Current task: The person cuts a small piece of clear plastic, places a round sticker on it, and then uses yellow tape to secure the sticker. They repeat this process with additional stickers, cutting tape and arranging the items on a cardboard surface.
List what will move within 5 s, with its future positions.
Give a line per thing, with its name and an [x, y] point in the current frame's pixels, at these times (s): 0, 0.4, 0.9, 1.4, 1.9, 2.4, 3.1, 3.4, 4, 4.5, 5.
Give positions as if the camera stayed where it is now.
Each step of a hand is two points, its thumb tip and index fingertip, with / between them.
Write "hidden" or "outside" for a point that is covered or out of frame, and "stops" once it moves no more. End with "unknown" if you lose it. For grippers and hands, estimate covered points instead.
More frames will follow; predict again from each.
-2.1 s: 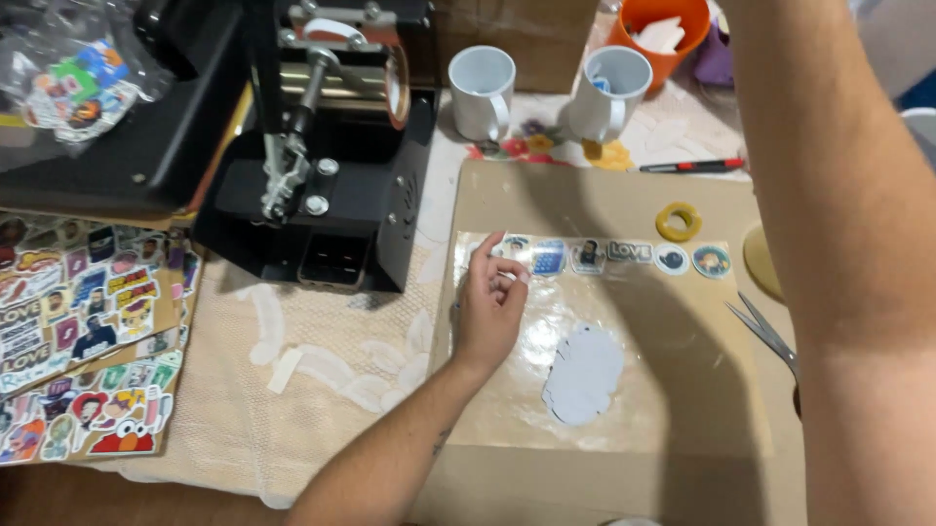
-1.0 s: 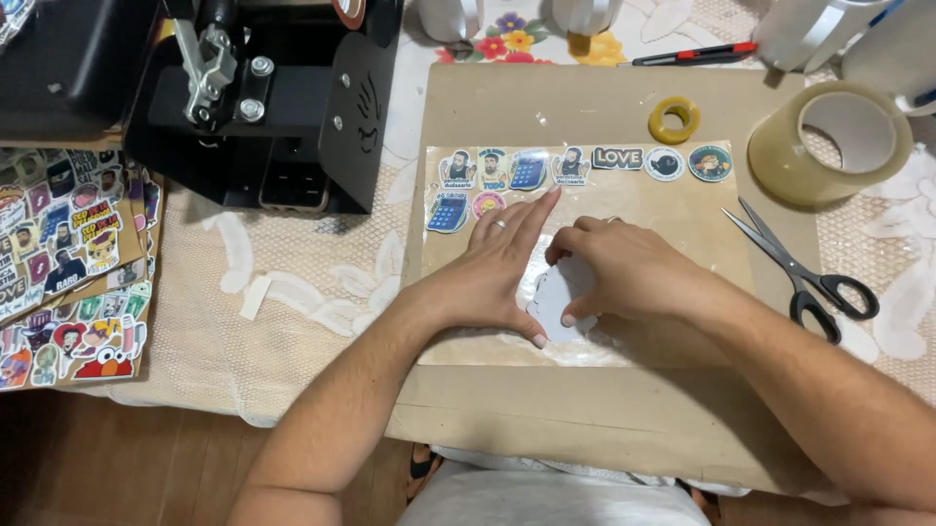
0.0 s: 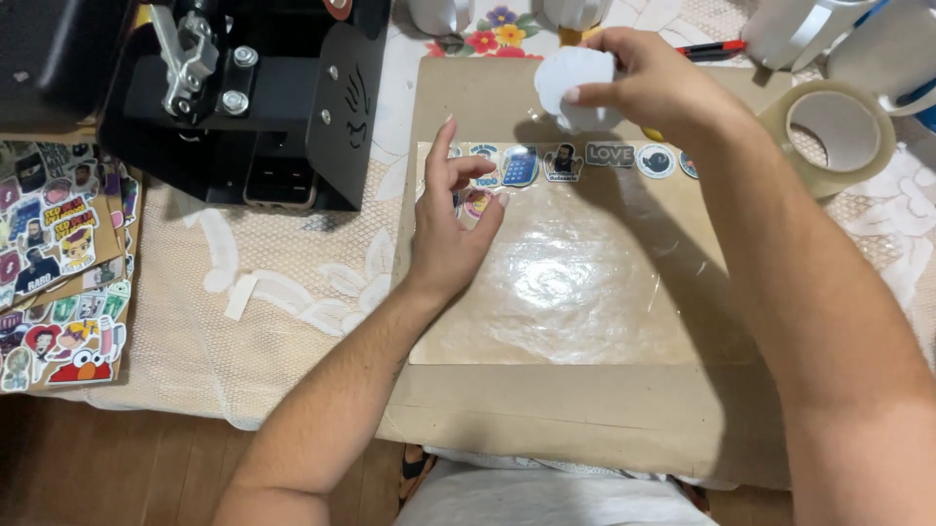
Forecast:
stack of white face-down stickers: [573, 85] [539, 80] [555, 83] stops
round white sticker: hidden hidden [671, 133] [709, 214] [689, 220] stops
large clear packing tape roll: [826, 134] [826, 134] [826, 134] [826, 134] [826, 134] [846, 122] [682, 219] [675, 224] [837, 122] [838, 136] [838, 136]
small yellow tape roll: [654, 131] [654, 131] [654, 131] [654, 131] [654, 131] [654, 131] [654, 131] [654, 131] [654, 131] [655, 113] [584, 273]
left hand: [500, 198]/[449, 123] [491, 193]/[448, 124] [499, 199]/[508, 166] [561, 249]/[571, 234] [552, 244]/[556, 198] [544, 240]/[549, 187] [553, 257]/[550, 225] [527, 231]/[530, 209] [532, 235]/[505, 167] [527, 232]/[497, 162] [582, 283]/[576, 203]
right hand: [564, 100]/[569, 66] [535, 85]/[549, 43] [680, 130]/[683, 118] [769, 189]/[767, 174] [686, 230]/[692, 212] [770, 169]/[809, 135] [655, 280]/[636, 269] [625, 280]/[643, 249] [772, 163]/[807, 126] [641, 131]/[676, 97] [586, 290]/[587, 281]

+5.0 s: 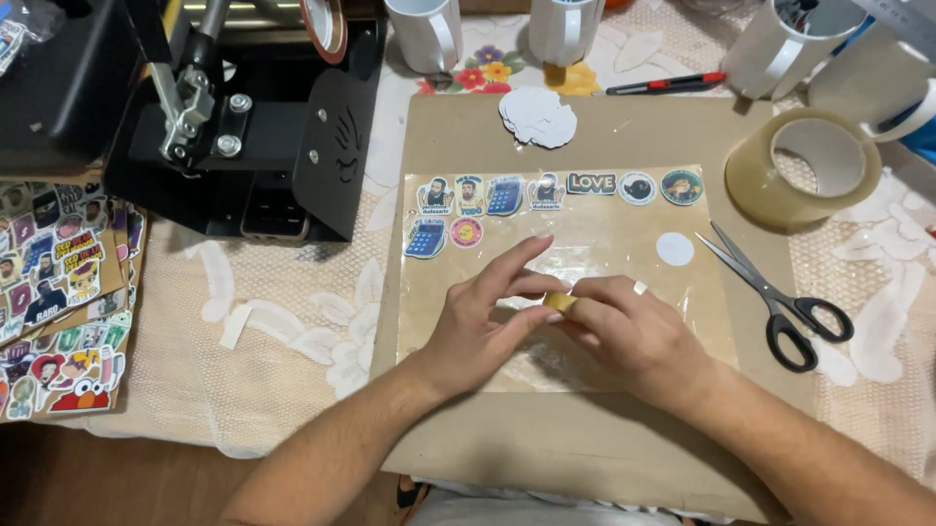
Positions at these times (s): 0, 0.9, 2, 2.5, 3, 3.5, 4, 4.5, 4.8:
left hand: [557, 313]/[546, 235] [545, 306]/[511, 207] [550, 316]/[513, 208] [546, 313]/[511, 208] [561, 323]/[532, 214] [551, 312]/[517, 210] [548, 306]/[518, 214] [551, 308]/[509, 205] [549, 301]/[514, 205]
right hand: [565, 319]/[564, 311] [574, 322]/[575, 326] [574, 350]/[577, 354] [579, 355]/[580, 363] [577, 351]/[576, 352] [580, 353]/[575, 359] [576, 345]/[571, 351] [575, 344]/[569, 351] [574, 349]/[572, 358]

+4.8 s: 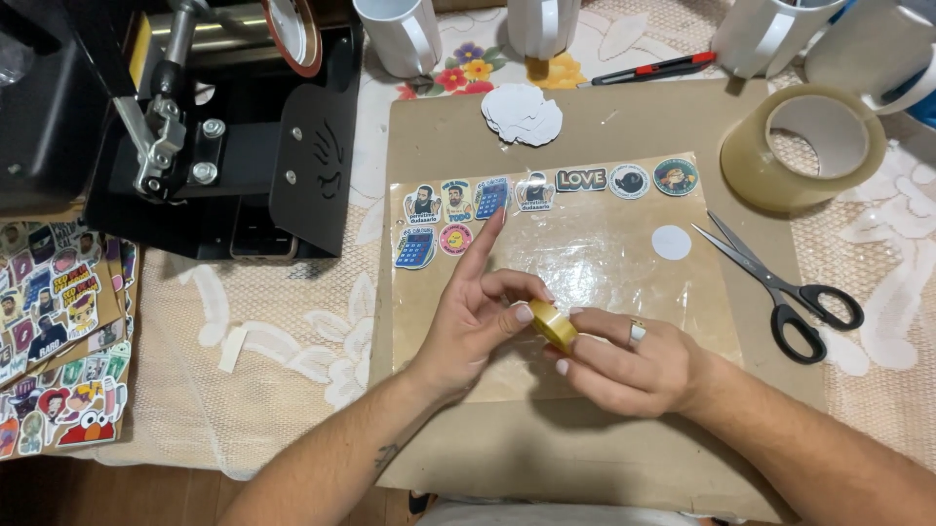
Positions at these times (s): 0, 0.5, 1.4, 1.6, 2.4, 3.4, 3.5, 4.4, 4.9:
left hand: [536, 312]/[496, 212] [534, 312]/[500, 217] [532, 312]/[511, 224] [533, 314]/[513, 225] [533, 316]/[511, 223] [534, 325]/[485, 216] stops
right hand: [564, 359]/[562, 369] [561, 364]/[557, 371] [563, 373]/[559, 376] [563, 376]/[558, 379] [573, 372]/[565, 365] [566, 345]/[563, 339] [562, 347]/[562, 342] [566, 359]/[562, 351] [570, 359]/[569, 351]

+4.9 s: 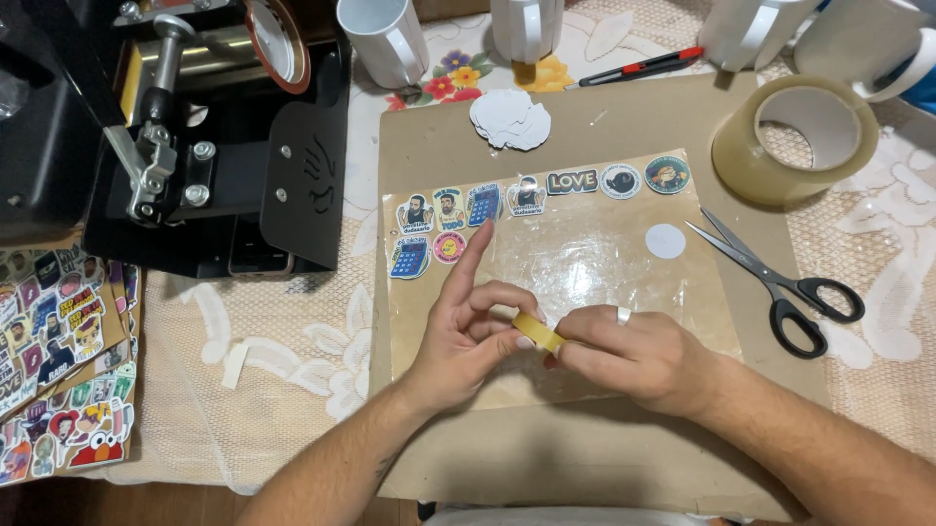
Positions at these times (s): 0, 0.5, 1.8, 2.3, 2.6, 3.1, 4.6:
small yellow tape roll: [538, 333] [537, 308] [539, 336] [540, 338] [541, 341] stops
left hand: [529, 335]/[478, 228] [547, 352]/[481, 261] [534, 341]/[482, 225] [538, 345]/[489, 228] [539, 349]/[493, 230] stops
right hand: [562, 364]/[561, 356] [517, 357]/[549, 307] [550, 346]/[555, 354] [550, 352]/[555, 357] [554, 360]/[559, 360] [556, 364]/[551, 358] [557, 365]/[567, 363]

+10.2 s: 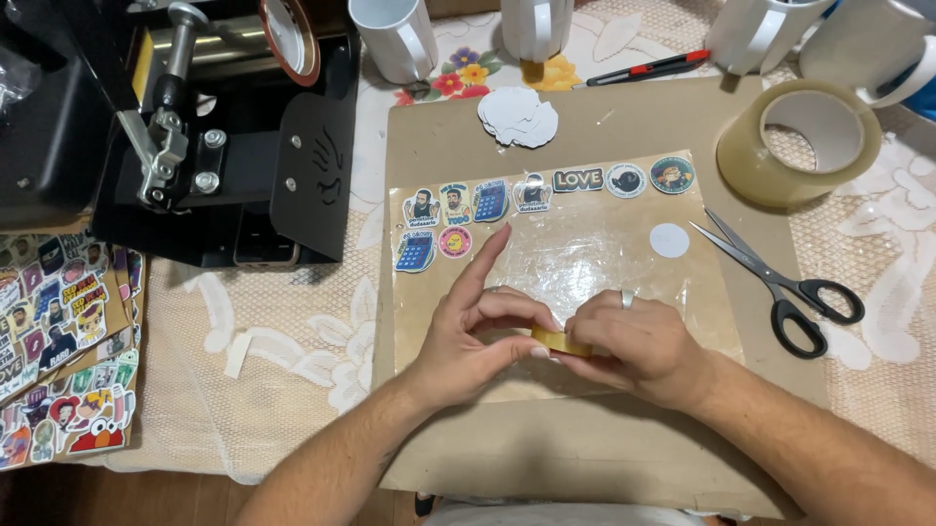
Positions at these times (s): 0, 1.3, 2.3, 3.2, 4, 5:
small yellow tape roll: [559, 342] [540, 339] [546, 327] [559, 306] [554, 311] [563, 305]
left hand: [550, 349]/[505, 226] [533, 332]/[480, 217] [530, 319]/[480, 213] [532, 308]/[469, 228] [517, 304]/[493, 228] [535, 307]/[471, 221]
right hand: [559, 349]/[572, 350] [566, 343]/[566, 327] [582, 324]/[574, 313] [544, 335]/[565, 339] [539, 341]/[557, 339] [546, 333]/[568, 333]

